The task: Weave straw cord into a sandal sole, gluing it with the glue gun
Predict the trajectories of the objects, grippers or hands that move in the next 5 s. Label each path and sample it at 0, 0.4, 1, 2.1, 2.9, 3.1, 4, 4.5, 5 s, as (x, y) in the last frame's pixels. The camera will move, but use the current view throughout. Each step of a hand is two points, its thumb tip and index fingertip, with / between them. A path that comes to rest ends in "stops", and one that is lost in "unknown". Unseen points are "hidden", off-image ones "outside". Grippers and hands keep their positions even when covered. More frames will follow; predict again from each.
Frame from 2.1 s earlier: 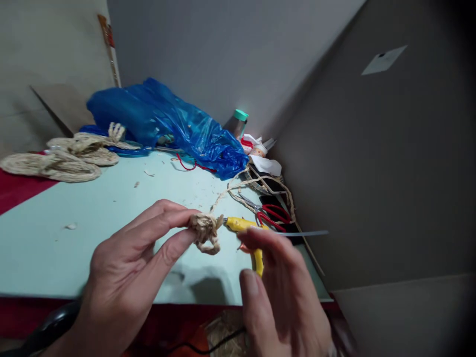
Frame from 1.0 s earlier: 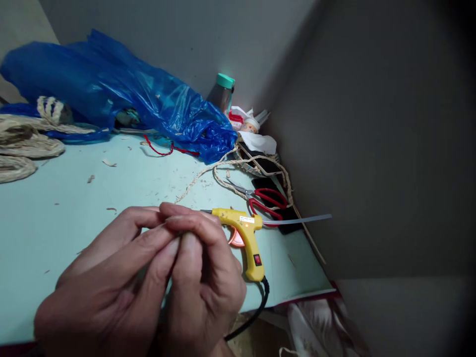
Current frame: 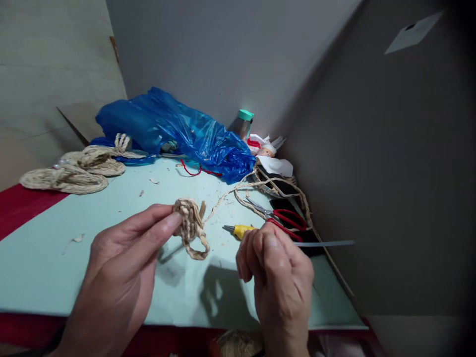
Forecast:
coiled straw cord sole: (191, 227) (181, 219) (176, 190) (182, 162) (189, 154) (191, 158) (211, 179) (242, 166) (215, 175)
left hand: (184, 214)/(177, 207) (170, 202)/(167, 197) (166, 173)/(167, 169) (177, 152)/(174, 152) (180, 149)/(181, 151) (180, 152)/(183, 152) (205, 176)/(205, 173) (198, 175)/(192, 157) (184, 163)/(187, 162)
right hand: (266, 229)/(257, 272) (237, 213)/(223, 219) (247, 170)/(256, 208) (247, 166)/(243, 188) (249, 145)/(262, 177) (244, 147)/(260, 181) (221, 182)/(220, 169) (243, 168)/(254, 160) (223, 177)/(226, 169)

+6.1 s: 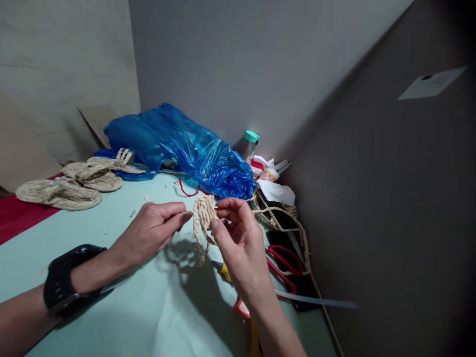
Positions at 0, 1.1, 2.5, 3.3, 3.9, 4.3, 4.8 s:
coiled straw cord sole: (206, 217) (197, 219) (181, 232) (183, 241) (181, 241) (181, 241) (181, 246)
left hand: (192, 221)/(172, 233) (193, 212)/(200, 200) (191, 209)/(197, 197) (192, 219)/(201, 202) (193, 219)/(198, 202) (194, 218)/(199, 202) (195, 219)/(204, 203)
right hand: (213, 219)/(218, 209) (203, 229)/(207, 216) (221, 211)/(211, 227) (222, 213)/(204, 212) (219, 213)/(203, 225) (219, 218)/(209, 229) (203, 231)/(202, 220)

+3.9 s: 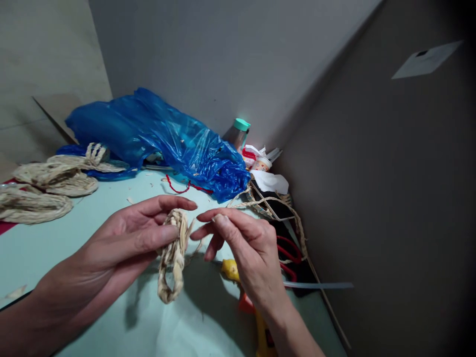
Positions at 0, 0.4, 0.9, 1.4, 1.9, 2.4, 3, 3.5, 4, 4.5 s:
coiled straw cord sole: (173, 253) (173, 254) (173, 257) (174, 260) (183, 252) (182, 251) (176, 243) (161, 223) (148, 205) (136, 189)
left hand: (185, 224)/(190, 202) (187, 223)/(191, 202) (188, 223)/(197, 202) (189, 230)/(198, 203) (196, 239)/(194, 209) (198, 236)/(195, 214) (188, 224)/(195, 211) unknown
right hand: (216, 213)/(198, 229) (216, 219)/(206, 233) (199, 238)/(196, 226) (201, 236)/(201, 238) (195, 236)/(213, 224) (196, 229)/(209, 223) (209, 222)/(218, 200) (223, 213)/(211, 221) (239, 205)/(251, 252) (223, 207)/(215, 216)

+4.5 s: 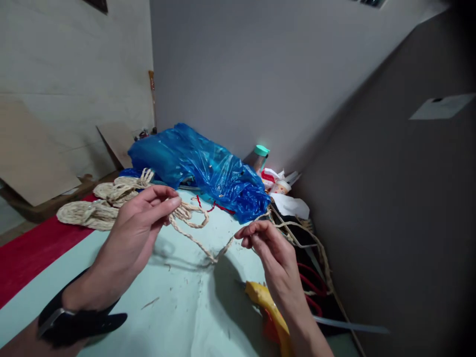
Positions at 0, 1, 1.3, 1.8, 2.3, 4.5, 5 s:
coiled straw cord sole: (184, 211) (190, 257) (232, 289) (261, 305) (256, 355) stops
left hand: (185, 198)/(177, 195) (172, 260)/(164, 248) unknown
right hand: (253, 232)/(246, 239) (205, 347)/(220, 298) (240, 344)/(247, 316) (277, 323)/(276, 289) outside unknown

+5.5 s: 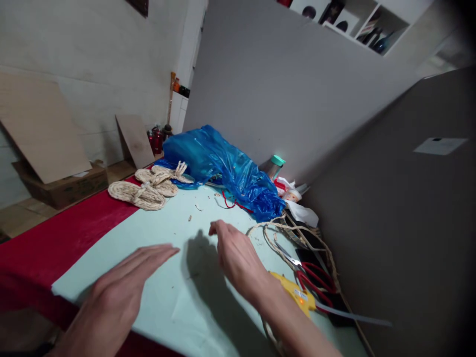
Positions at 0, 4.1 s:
left hand: (150, 273)/(174, 254) (282, 331)/(267, 301)
right hand: (211, 242)/(209, 234) (325, 351)/(326, 349)

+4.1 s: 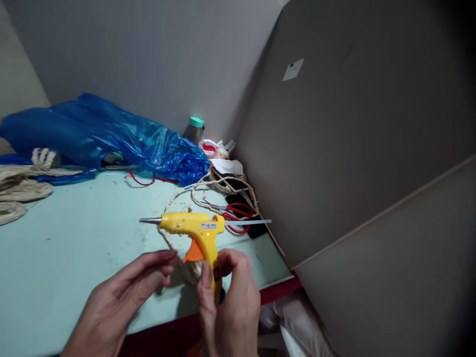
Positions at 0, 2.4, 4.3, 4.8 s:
coiled straw cord sole: (192, 270) (192, 270) (129, 269) (96, 275)
right hand: (213, 263)/(214, 262) (186, 316)/(204, 260) unknown

